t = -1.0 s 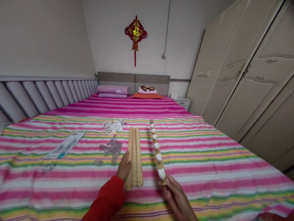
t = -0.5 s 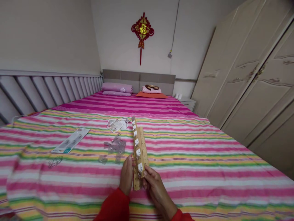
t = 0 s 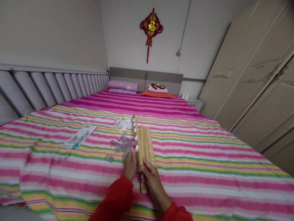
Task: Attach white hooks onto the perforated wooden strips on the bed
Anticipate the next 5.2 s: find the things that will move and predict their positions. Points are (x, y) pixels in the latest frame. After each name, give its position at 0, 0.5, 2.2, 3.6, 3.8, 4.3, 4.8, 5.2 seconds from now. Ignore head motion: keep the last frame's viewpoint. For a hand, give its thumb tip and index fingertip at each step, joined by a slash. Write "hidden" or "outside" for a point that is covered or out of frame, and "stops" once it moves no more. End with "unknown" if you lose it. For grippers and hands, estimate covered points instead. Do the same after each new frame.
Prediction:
perforated wooden strip: (138, 144) (139, 151) hidden (158, 156) stops
left hand: (135, 149)/(138, 154) (137, 139)/(137, 139) (131, 127)/(133, 131) (143, 164)/(144, 153) (143, 163)/(144, 154) (144, 176)/(146, 167) (148, 218)/(156, 188) (132, 149)/(141, 170)
right hand: (142, 165)/(140, 157) (144, 171)/(141, 164) unknown

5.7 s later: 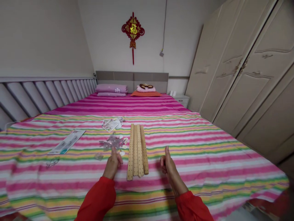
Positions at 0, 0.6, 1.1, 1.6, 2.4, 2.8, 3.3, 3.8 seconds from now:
white adhesive hook: (122, 153) (122, 153) (123, 153) (144, 164) (148, 163) stops
left hand: (113, 147)/(120, 164) (117, 160)/(121, 154) (119, 159)/(121, 158) (140, 165)/(142, 166) (149, 167)/(148, 171) (143, 171)/(143, 169) (145, 173)/(145, 166) (146, 172)/(147, 164)
right hand: (167, 147)/(164, 165) (151, 158)/(154, 171) (150, 163)/(152, 170) (143, 168)/(145, 164) (149, 162)/(149, 160) (147, 162)/(148, 162) (146, 162)/(147, 162) (146, 161)/(146, 162)

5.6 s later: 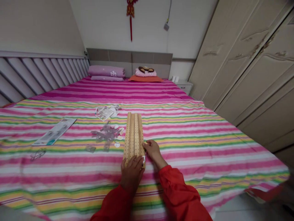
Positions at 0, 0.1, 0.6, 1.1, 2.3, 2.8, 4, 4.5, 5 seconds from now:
white adhesive hook: (117, 145) (117, 145) (117, 145) (117, 145) (133, 156) (143, 162) (145, 148) stops
left hand: (141, 166)/(144, 158) (141, 165)/(144, 158) (143, 167)/(147, 160) (145, 169)/(147, 158) (134, 159)/(132, 154) (147, 166)/(146, 167) (139, 153)/(142, 151) (140, 155)/(145, 150) (142, 154)/(146, 149)
right hand: (143, 143)/(145, 142) (143, 142)/(145, 141) (146, 144)/(148, 144) (152, 151)/(152, 150) (142, 162)/(143, 154) (145, 163)/(142, 157) (146, 145)/(146, 145) stops

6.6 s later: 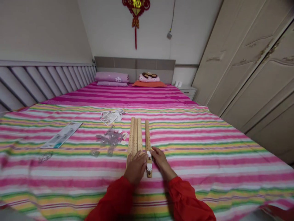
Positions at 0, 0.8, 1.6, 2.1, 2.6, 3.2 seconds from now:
white adhesive hook: hidden (124, 142) (142, 145) (147, 148) (148, 146) (150, 144)
left hand: (143, 161)/(148, 154) (122, 144)/(123, 145) (140, 146)/(143, 146) (145, 150)/(146, 145) (147, 149)/(146, 149) (143, 147)/(147, 145)

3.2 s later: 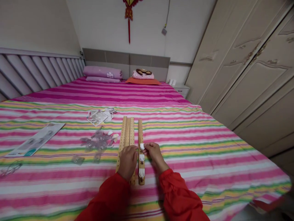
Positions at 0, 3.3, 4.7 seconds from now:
white adhesive hook: hidden (115, 138) (141, 138)
left hand: (136, 151)/(139, 148) (113, 142)/(116, 140) (144, 137)/(142, 137)
right hand: (144, 144)/(144, 147) (144, 141)/(146, 149) (144, 137)/(144, 137)

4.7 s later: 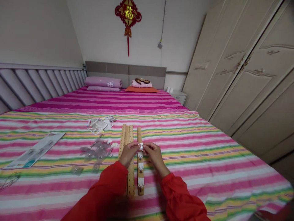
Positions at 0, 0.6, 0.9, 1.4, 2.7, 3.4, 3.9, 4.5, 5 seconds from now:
perforated wooden strip: (140, 158) (140, 158) (140, 158) (140, 158) (140, 158) (140, 164) (143, 184) (143, 180) (143, 180)
white adhesive hook: (141, 146) (140, 146) (140, 146) (140, 146) (140, 148) (140, 150) (142, 167) (143, 172) (143, 172)
white adhesive hook: (114, 145) (114, 145) (114, 145) (114, 145) (114, 145) (114, 145) (114, 145) (116, 144) (116, 138)
left hand: (143, 145)/(141, 145) (140, 145)/(140, 145) (139, 146)/(141, 144) (138, 147)/(141, 146) (140, 149)/(140, 149) (136, 155)/(137, 145) (140, 172)/(144, 171) (116, 145)/(117, 145) (117, 140)/(117, 135)
right hand: (143, 145)/(143, 145) (142, 145)/(143, 147) (142, 145)/(143, 147) (142, 145)/(143, 146) (141, 145)/(144, 148) (141, 147)/(143, 152) (143, 163)/(144, 167) (146, 161)/(148, 169) (147, 160)/(148, 169)

